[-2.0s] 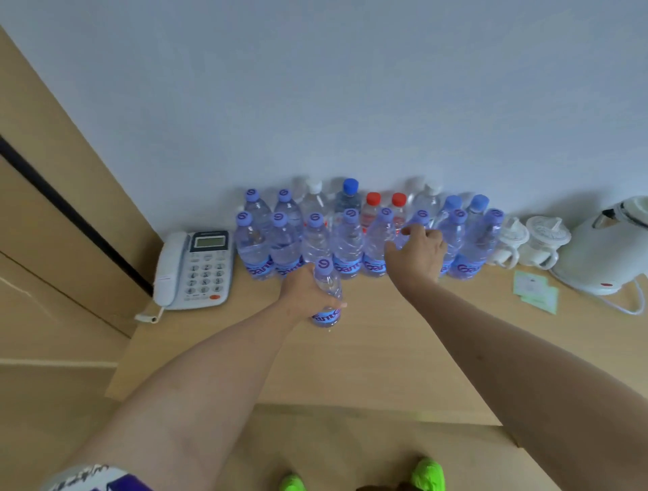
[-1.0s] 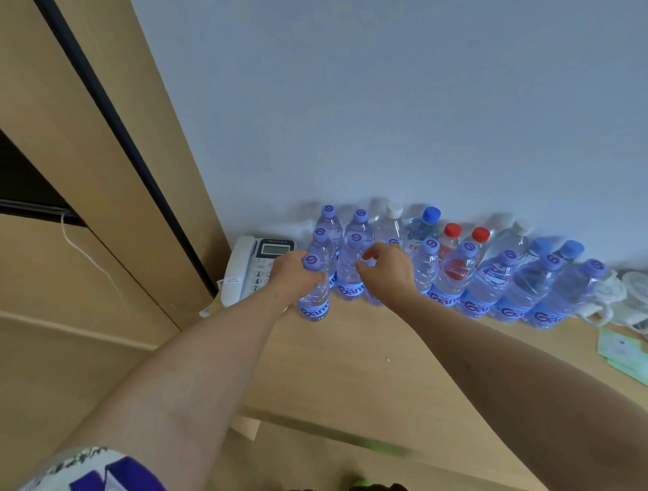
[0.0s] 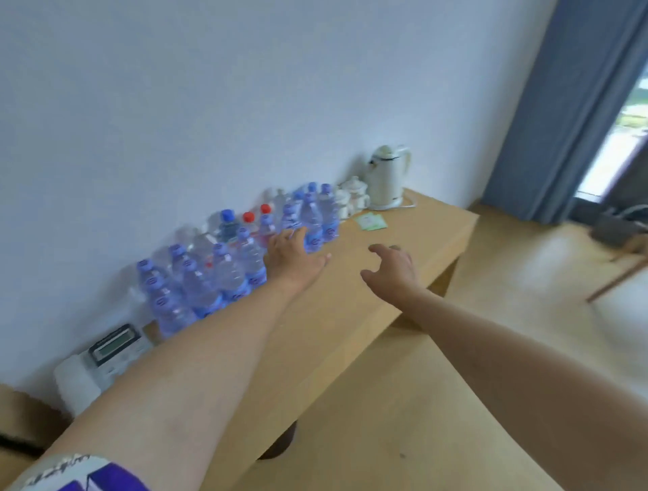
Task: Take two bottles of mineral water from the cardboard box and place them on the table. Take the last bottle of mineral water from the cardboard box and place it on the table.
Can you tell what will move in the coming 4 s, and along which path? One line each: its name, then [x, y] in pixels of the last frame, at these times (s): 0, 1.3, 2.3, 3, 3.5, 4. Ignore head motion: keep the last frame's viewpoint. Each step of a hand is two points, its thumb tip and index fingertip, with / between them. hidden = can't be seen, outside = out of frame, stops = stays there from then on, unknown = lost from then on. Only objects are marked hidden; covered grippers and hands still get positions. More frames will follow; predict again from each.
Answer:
left hand: [327, 255]/[305, 234] outside outside outside outside outside
right hand: [364, 270]/[370, 246] outside outside outside outside outside

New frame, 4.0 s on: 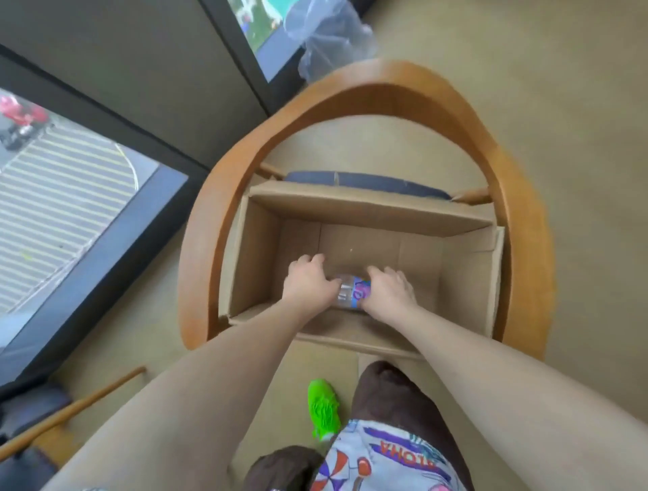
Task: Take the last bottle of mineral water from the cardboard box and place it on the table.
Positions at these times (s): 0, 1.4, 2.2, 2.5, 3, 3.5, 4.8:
clear water bottle with purple cap and label: [350, 292] [240, 293] outside outside outside outside outside
left hand: [338, 280]/[321, 259] [133, 310]/[111, 264] outside outside outside outside outside
right hand: [363, 299]/[367, 274] [218, 333]/[242, 268] outside outside outside outside outside

